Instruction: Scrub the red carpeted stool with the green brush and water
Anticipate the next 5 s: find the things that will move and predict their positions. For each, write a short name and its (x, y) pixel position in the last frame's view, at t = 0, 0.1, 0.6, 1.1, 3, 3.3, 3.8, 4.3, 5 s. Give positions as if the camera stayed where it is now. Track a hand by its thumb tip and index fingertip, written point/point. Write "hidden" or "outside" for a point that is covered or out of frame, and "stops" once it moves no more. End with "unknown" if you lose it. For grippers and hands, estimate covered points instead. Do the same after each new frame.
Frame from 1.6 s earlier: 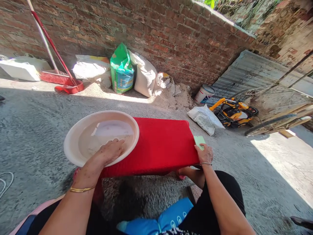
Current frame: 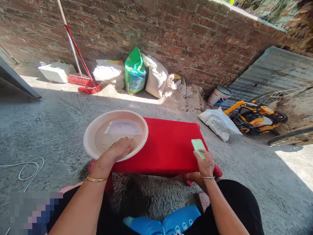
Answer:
light green scrub brush: (199, 148) (182, 143) (156, 132) (152, 125) (186, 154) (167, 143) (153, 136) (149, 136) (149, 136)
left hand: (130, 147)/(133, 142) (130, 147)/(133, 142) (132, 147)/(134, 144) (132, 148)/(134, 144) (185, 163)/(186, 148) (168, 150)/(165, 139) (156, 141)/(151, 135) (153, 141)/(147, 135) (154, 139)/(147, 133)
right hand: (196, 150)/(198, 150) (178, 147)/(181, 146) (153, 136)/(156, 135) (148, 130)/(150, 128) unknown

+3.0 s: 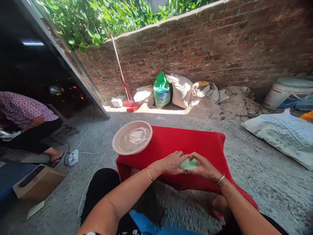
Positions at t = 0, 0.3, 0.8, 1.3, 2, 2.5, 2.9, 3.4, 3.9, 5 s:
light green scrub brush: (189, 164) (171, 149) (160, 141) (157, 142) (157, 141) (166, 142) (187, 151) (167, 143) (173, 151) (176, 160)
left hand: (186, 173)/(191, 158) (171, 156)/(171, 145) (162, 146)/(159, 141) (160, 147)/(157, 141) (161, 144)/(157, 139) (170, 148)/(166, 142) (190, 160)/(185, 150) (172, 148)/(167, 142) (177, 158)/(173, 149) (178, 169)/(174, 158)

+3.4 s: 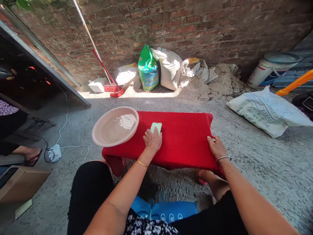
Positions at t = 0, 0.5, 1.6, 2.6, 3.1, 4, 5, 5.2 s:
light green scrub brush: (156, 129) (163, 136) (165, 145) (187, 156) (155, 136) (157, 112) (190, 114) (198, 114)
left hand: (161, 133)/(156, 128) (166, 143)/(163, 135) (168, 153)/(164, 143) (186, 164)/(183, 151) (159, 142)/(154, 135) (162, 113)/(157, 112) unknown

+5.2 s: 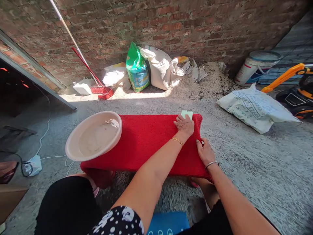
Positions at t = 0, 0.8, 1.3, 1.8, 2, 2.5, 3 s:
light green scrub brush: (186, 116) (144, 127) (201, 131) (162, 142) (155, 148) (162, 167) (167, 160)
left hand: (192, 121)/(186, 116) (150, 130)/(144, 126) (205, 139)/(198, 131) (164, 141)/(164, 144) (155, 144)/(152, 150) (162, 162)/(157, 161) (124, 125)/(126, 123)
right hand: (197, 140)/(199, 139) (197, 140)/(199, 139) (198, 143)/(197, 141) (197, 139)/(200, 139) (196, 136)/(201, 134) (160, 161)/(157, 155) (165, 158)/(161, 151)

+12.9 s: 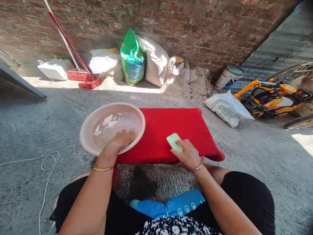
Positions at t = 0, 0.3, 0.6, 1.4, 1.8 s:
light green scrub brush: (175, 143) (151, 144) (189, 136) (165, 133) (222, 135)
right hand: (173, 150)/(175, 144) (152, 152)/(153, 144) (188, 142)/(189, 136) (165, 141)/(166, 135) (215, 137)/(220, 135)

